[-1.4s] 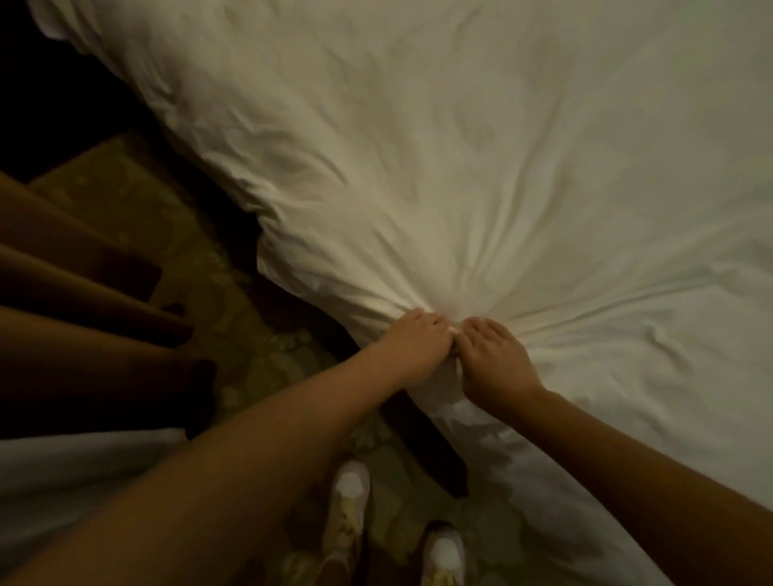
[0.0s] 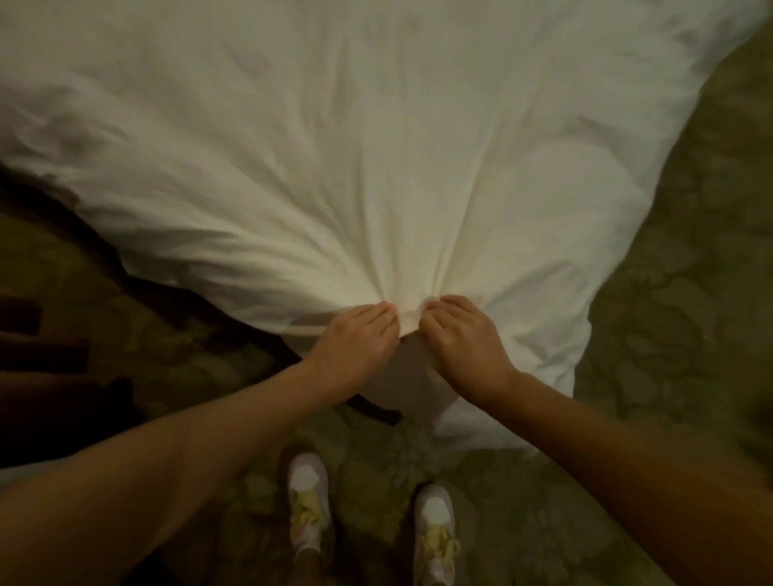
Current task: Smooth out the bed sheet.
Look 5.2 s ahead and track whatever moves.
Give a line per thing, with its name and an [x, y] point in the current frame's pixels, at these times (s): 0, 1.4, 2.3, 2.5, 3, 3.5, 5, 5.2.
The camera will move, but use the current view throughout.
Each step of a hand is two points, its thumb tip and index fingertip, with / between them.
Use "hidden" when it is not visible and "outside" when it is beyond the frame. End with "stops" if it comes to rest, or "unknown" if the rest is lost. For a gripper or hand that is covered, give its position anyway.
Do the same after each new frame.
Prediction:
white duvet: [386, 145] [379, 112] [462, 26] outside outside outside outside outside
left hand: [386, 336]/[386, 326] [472, 179]/[476, 160] [608, 91]/[590, 82] [546, 23]/[519, 16] [664, 6]/outside outside outside outside
right hand: [438, 339]/[427, 336] [496, 172]/[514, 157] [615, 44]/[612, 31] [570, 28]/[555, 16] outside outside outside outside

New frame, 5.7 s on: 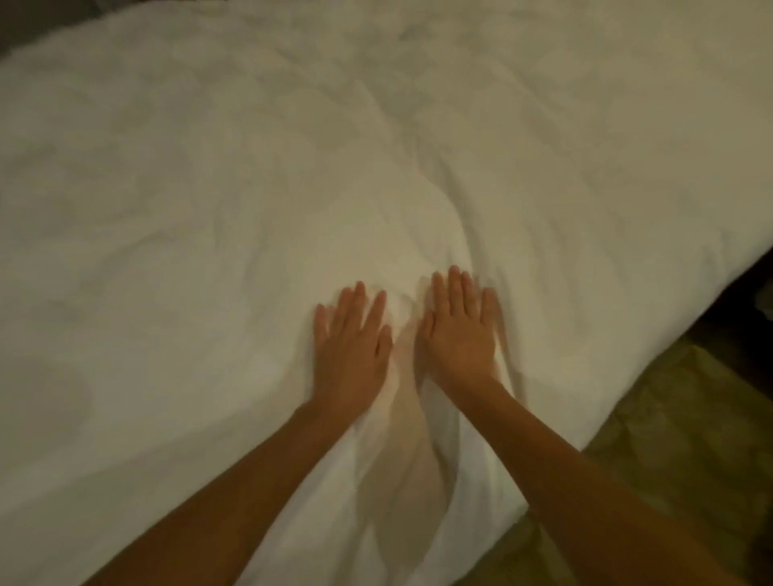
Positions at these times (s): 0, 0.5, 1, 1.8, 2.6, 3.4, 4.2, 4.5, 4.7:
white duvet: [338, 217] [435, 147] [537, 114] [617, 62] [642, 45] [741, 33] [722, 48] [743, 39] [746, 39]
left hand: [380, 328]/[375, 298] [428, 222]/[413, 201] [573, 196]/[558, 181] [611, 96]/[591, 87] [718, 83]/[702, 75] outside outside outside outside
right hand: [432, 308]/[443, 274] [459, 228]/[458, 201] [582, 187]/[581, 168] [639, 112]/[626, 97] outside outside outside outside outside

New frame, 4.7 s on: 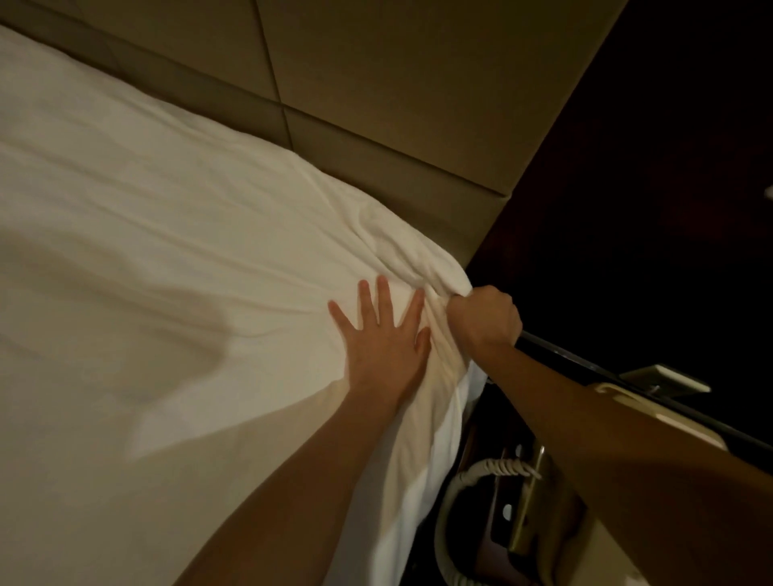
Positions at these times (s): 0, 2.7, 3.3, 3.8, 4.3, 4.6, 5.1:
white duvet: [181, 314] [106, 370] outside outside outside hidden outside
left hand: [422, 328]/[410, 291] [310, 405]/[319, 385] [318, 465]/[325, 430] unknown
right hand: [462, 295]/[469, 311] [392, 444]/[408, 412] outside/[339, 523] outside outside outside [211, 528]/[192, 500]

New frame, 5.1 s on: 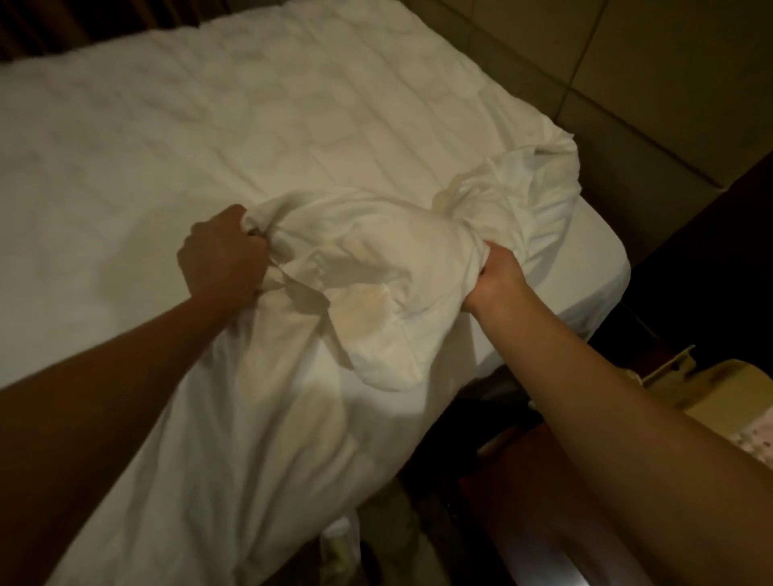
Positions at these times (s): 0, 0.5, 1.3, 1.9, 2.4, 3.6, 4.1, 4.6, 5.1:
white duvet: [266, 242] [290, 166] [368, 101] [369, 119] [388, 120] [399, 115] [413, 107] [436, 122] [436, 116]
left hand: [247, 240]/[246, 235] [252, 105]/[253, 117] [347, 76]/[351, 76] [343, 88]/[337, 90] [377, 61]/[362, 77] [422, 49]/[424, 27] [532, 109]/[545, 95] [575, 106]/[564, 116] [552, 153]/[562, 154]
right hand: [468, 243]/[448, 243] [410, 154]/[408, 154] [476, 60]/[473, 49] [427, 74]/[441, 61] [454, 88]/[487, 51] [452, 79]/[457, 69] [542, 129]/[548, 136] [586, 144]/[581, 144] [590, 168]/[590, 161]

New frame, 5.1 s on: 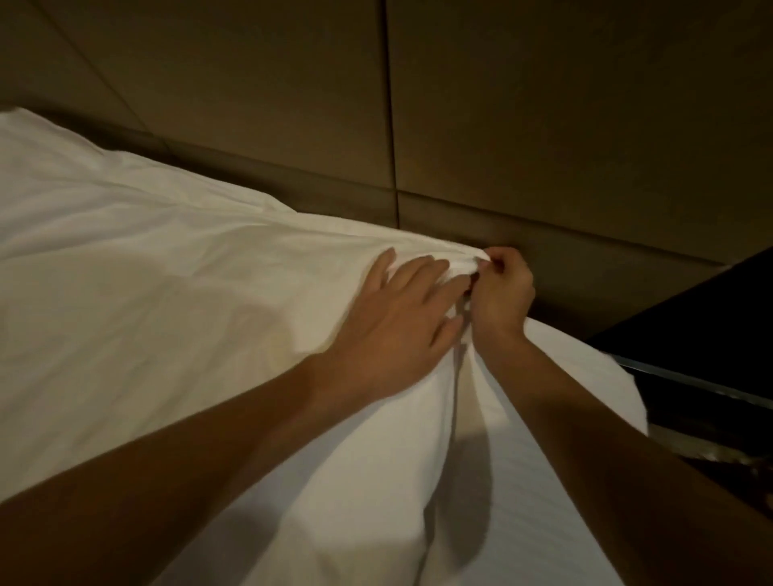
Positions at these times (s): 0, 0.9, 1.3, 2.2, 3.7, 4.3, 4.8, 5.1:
white duvet: [217, 350] [183, 366] [153, 351] [124, 309] outside outside hidden hidden
left hand: [449, 314]/[450, 285] [299, 273]/[298, 225] [256, 285]/[249, 245] [130, 200]/[143, 172] outside outside unknown
right hand: [489, 267]/[479, 254] [296, 289]/[296, 255] [274, 259]/[288, 232] [209, 253]/[218, 223] outside outside unknown

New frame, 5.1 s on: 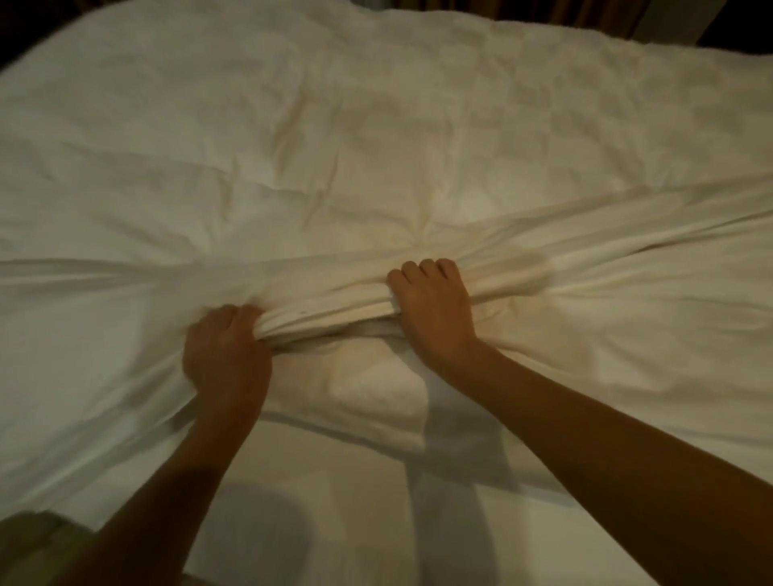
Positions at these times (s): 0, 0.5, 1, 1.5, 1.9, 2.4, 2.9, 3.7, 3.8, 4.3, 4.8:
white duvet: [374, 242] [345, 186] [365, 112] [371, 106] [368, 136] [439, 134] [504, 155] [548, 187] [551, 189] [524, 205] [552, 219]
left hand: [248, 343]/[250, 325] [251, 142]/[264, 141] [276, 60]/[289, 66] [318, 44]/[324, 44] [326, 80]/[330, 81] [420, 146]/[427, 133] [497, 147]/[508, 128] [487, 167]/[493, 153] [481, 172]/[485, 158] [483, 245]/[489, 225] [443, 293]/[438, 284]
right hand: [411, 287]/[401, 289] [389, 189]/[381, 184] [379, 113]/[381, 97] [398, 82]/[398, 76] [406, 107]/[408, 95] [432, 142]/[441, 131] [549, 154]/[568, 140] [634, 210]/[657, 205] [635, 213]/[659, 203] [546, 252]/[563, 240] [615, 296]/[635, 281]

